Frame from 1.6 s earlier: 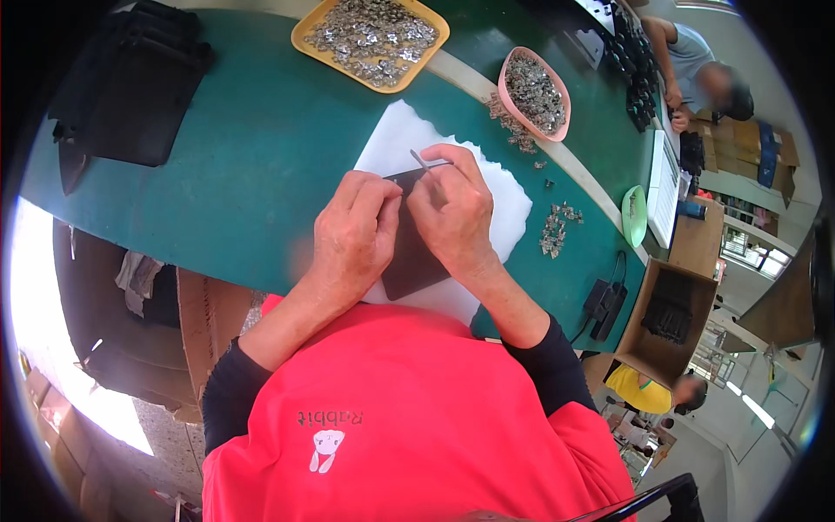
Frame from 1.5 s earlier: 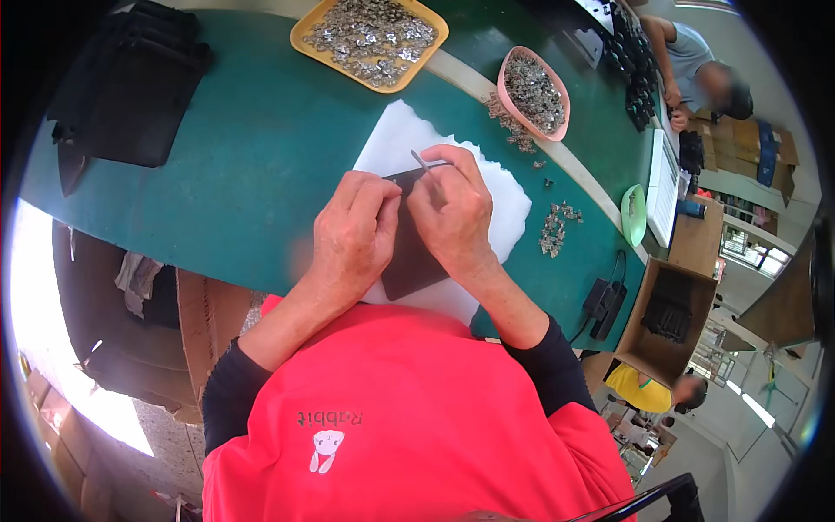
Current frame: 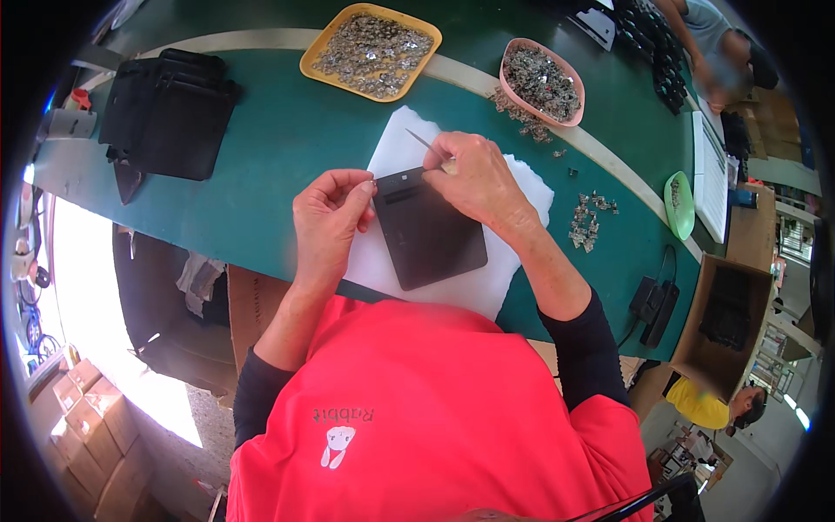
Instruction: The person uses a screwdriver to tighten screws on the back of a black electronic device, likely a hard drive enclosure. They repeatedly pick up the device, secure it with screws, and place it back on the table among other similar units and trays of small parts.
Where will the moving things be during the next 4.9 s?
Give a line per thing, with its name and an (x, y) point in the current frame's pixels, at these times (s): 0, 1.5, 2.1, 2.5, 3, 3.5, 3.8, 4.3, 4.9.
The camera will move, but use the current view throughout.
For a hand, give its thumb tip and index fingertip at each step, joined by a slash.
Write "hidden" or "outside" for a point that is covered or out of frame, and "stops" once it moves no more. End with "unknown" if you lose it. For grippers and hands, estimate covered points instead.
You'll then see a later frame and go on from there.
black plastic device casing: (428, 227) (419, 243) (414, 238) (417, 237) (419, 236) (419, 236) (423, 236) stops
small screwdriver with pale yellow handle: (436, 153) (408, 181) (412, 177) (425, 167) (431, 166) (432, 172) (458, 184) (449, 196) (445, 194)
left hand: (370, 181)/(371, 180) (371, 201)/(368, 197) (376, 193)/(364, 192) (386, 190)/(369, 191) (376, 186)/(373, 186) (382, 193)/(374, 188) (390, 189)/(378, 169) (416, 196)/(414, 172) (417, 195)/(415, 173)
right hand: (434, 173)/(436, 167) (430, 187)/(433, 179) (432, 191)/(432, 177) (435, 184)/(436, 179) (440, 185)/(439, 178) (443, 186)/(441, 176) (475, 202)/(468, 185) (483, 213)/(460, 189) (484, 215)/(460, 185)

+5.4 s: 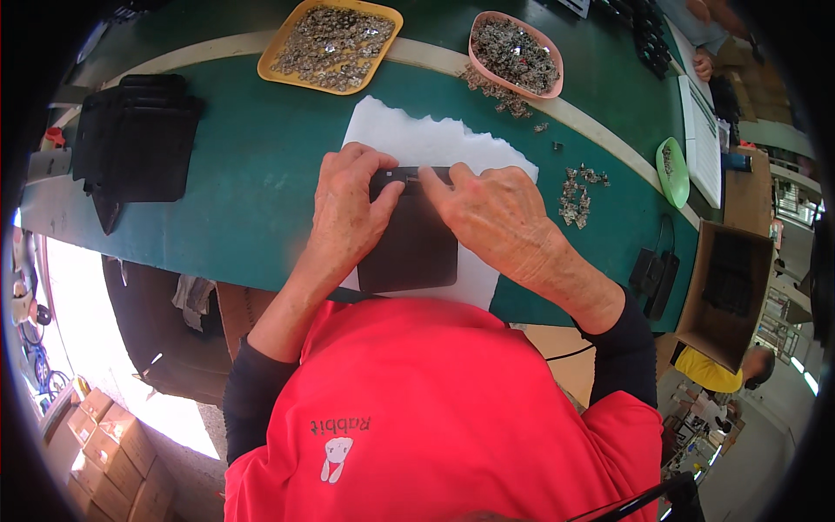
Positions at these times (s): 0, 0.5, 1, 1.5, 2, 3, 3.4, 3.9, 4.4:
black plastic device casing: (408, 230) (409, 233) (406, 228) (402, 227) (400, 230) (403, 229) (403, 231) (404, 229) (417, 177)
small screwdriver with pale yellow handle: (416, 180) (403, 183) (389, 186) (376, 190) (370, 189) (375, 191) (372, 194) (448, 172) (524, 157)
left hand: (391, 187)/(390, 165) (397, 188)/(396, 168) (375, 197)/(361, 157) (355, 189)/(350, 183) (356, 189)/(352, 185) (353, 190)/(354, 186) (354, 191)/(357, 189) (363, 182)/(356, 187) (378, 163)/(370, 163)
right hand: (461, 201)/(437, 173) (457, 203)/(454, 203) (449, 195)/(435, 186) (422, 205)/(394, 182) (411, 201)/(401, 190) (415, 207)/(392, 187) (413, 215)/(394, 193) (400, 216)/(404, 216) (503, 160)/(503, 136)

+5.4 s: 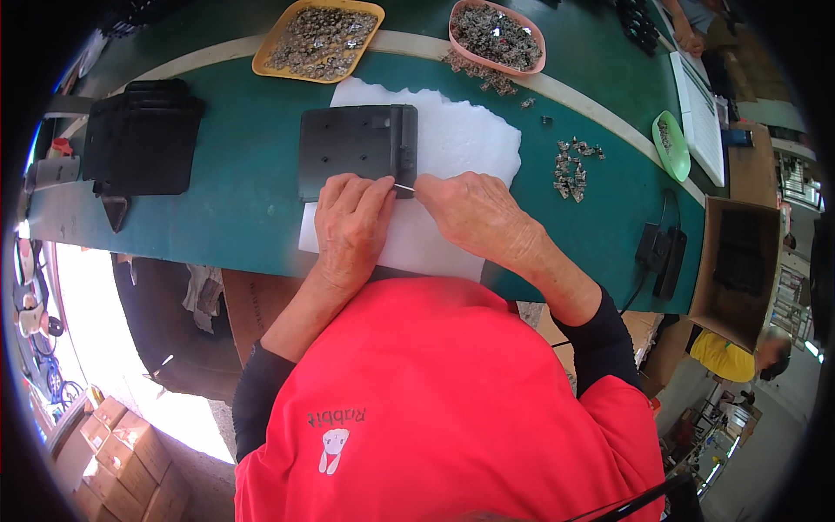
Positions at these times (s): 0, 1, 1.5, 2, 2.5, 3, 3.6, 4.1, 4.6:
black plastic device casing: (357, 153) (356, 155) (353, 153) (351, 150) (351, 152) (350, 154) (356, 147) (433, 118) (612, 62)
small screwdriver with pale yellow handle: (411, 189) (411, 192) (484, 168) (409, 161) (453, 89) (425, 68) (427, 102) hidden hidden
left hand: (384, 194)/(389, 178) (389, 203)/(386, 165) (400, 199)/(406, 178) (401, 203)/(407, 181) (406, 198)/(405, 191) (405, 203)/(402, 199) (406, 184)/(401, 182) (478, 191)/(483, 179) (156, 123)/(136, 116)
right hand: (436, 200)/(435, 199) (432, 203)/(429, 202) (462, 175)/(457, 158) (413, 167)/(412, 147) (426, 97)/(429, 99) (401, 84)/(418, 90) (421, 103)/(418, 96) (490, 141)/(483, 134) (619, 84)/(627, 81)

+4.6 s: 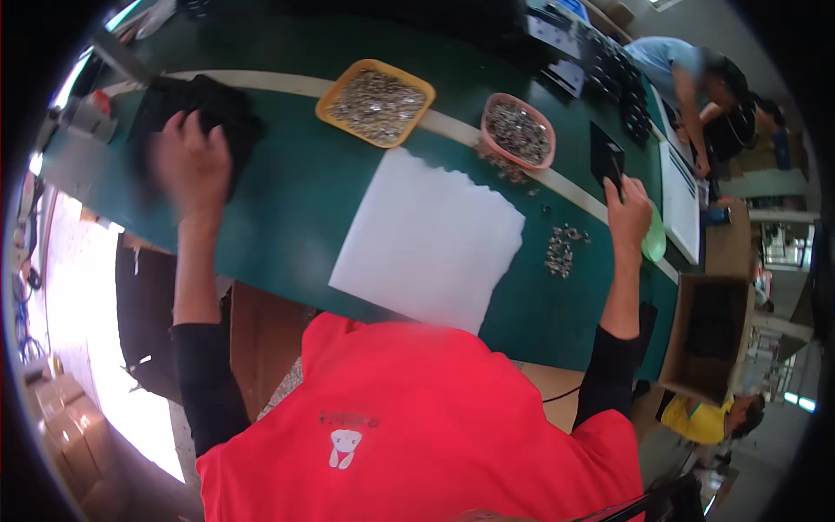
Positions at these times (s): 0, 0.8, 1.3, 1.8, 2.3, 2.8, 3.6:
black plastic device casing: (607, 159) (592, 164) (592, 173) (592, 181) (586, 175) (575, 173) (584, 176)
small screwdriver with pale yellow handle: hidden (582, 184) (579, 141) (597, 133) (606, 181) (601, 183) (401, 191)
black plastic device casing: (222, 146) (207, 151) (214, 140) (237, 161) (240, 160) (250, 160) (280, 172)
left hand: (218, 128)/(202, 112) (180, 153)/(165, 146) (180, 142)/(172, 133) (193, 151)/(189, 143) (241, 171)/(197, 149) (245, 158)/(206, 144) (287, 165)/(248, 147)
right hand: (610, 179)/(617, 176) (588, 187)/(591, 175) (585, 151)/(586, 147) (583, 136)/(589, 150) (590, 186)/(606, 181) (585, 183)/(603, 186) (411, 203)/(409, 189)

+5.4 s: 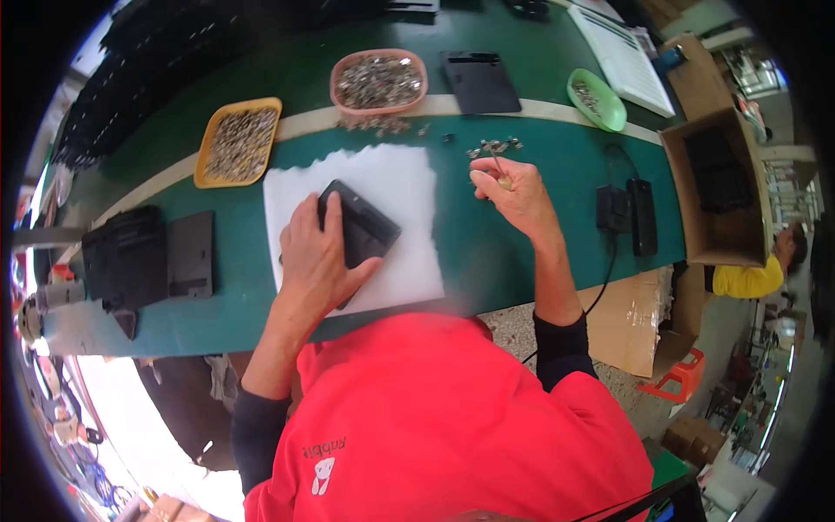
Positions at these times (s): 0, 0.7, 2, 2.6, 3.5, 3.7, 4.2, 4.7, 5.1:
small screwdriver with pale yellow handle: (501, 174) (470, 133) (422, 171) (412, 179) (410, 175) (409, 174) (408, 209) (403, 211) (401, 203)
black plastic device casing: (350, 239) (365, 241) (366, 241) (376, 251) (377, 252) (377, 251) (381, 252) (389, 255) (389, 255)
left hand: (368, 260)/(332, 191) (320, 210)/(307, 199) (372, 229)/(355, 188) (382, 239)/(359, 203) (384, 239)/(359, 201) (388, 237)/(369, 197) (395, 244)/(386, 205) stops
right hand: (473, 179)/(473, 169) (458, 134)/(459, 128) (409, 192)/(414, 197) (407, 195)/(420, 196) (400, 197)/(409, 194) (395, 192)/(406, 190) (424, 226)/(412, 206) (427, 248)/(413, 205) (431, 225)/(413, 202)

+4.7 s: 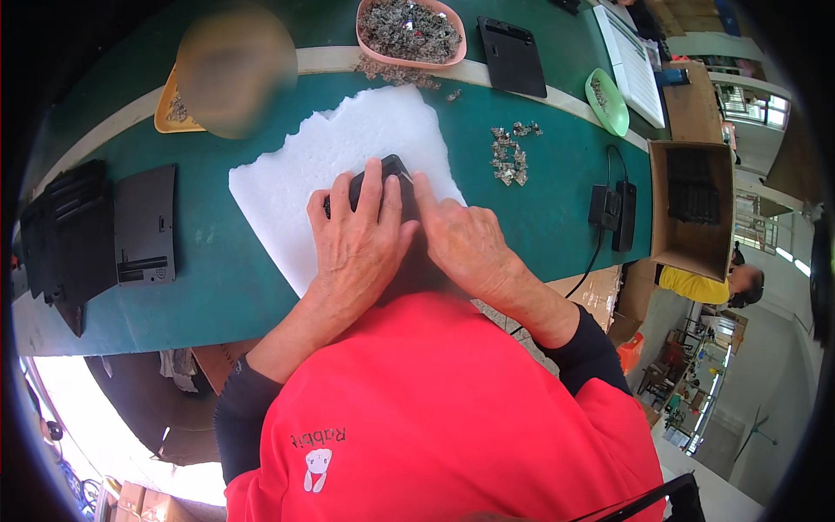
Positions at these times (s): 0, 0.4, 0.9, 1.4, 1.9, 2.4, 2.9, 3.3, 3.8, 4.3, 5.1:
small screwdriver with pale yellow handle: (411, 180) (413, 171) (401, 173) (383, 172) (387, 171) (390, 169) (393, 168) (394, 173) (393, 172) (393, 175) (402, 175)
left hand: (399, 226)/(394, 179) (403, 222)/(395, 178) (387, 217)/(377, 181) (380, 219)/(375, 176) (382, 220)/(382, 173) (385, 214)/(379, 168) (386, 213)/(372, 169) (385, 215)/(371, 171) unknown
right hand: (434, 224)/(424, 175) (447, 202)/(426, 172) (430, 195)/(413, 171) (418, 205)/(395, 168) (414, 210)/(398, 169) (405, 194)/(403, 178) (436, 199)/(406, 167) (440, 198)/(408, 167) (439, 199)/(409, 167) (422, 207)/(407, 171) (423, 187)/(404, 175)

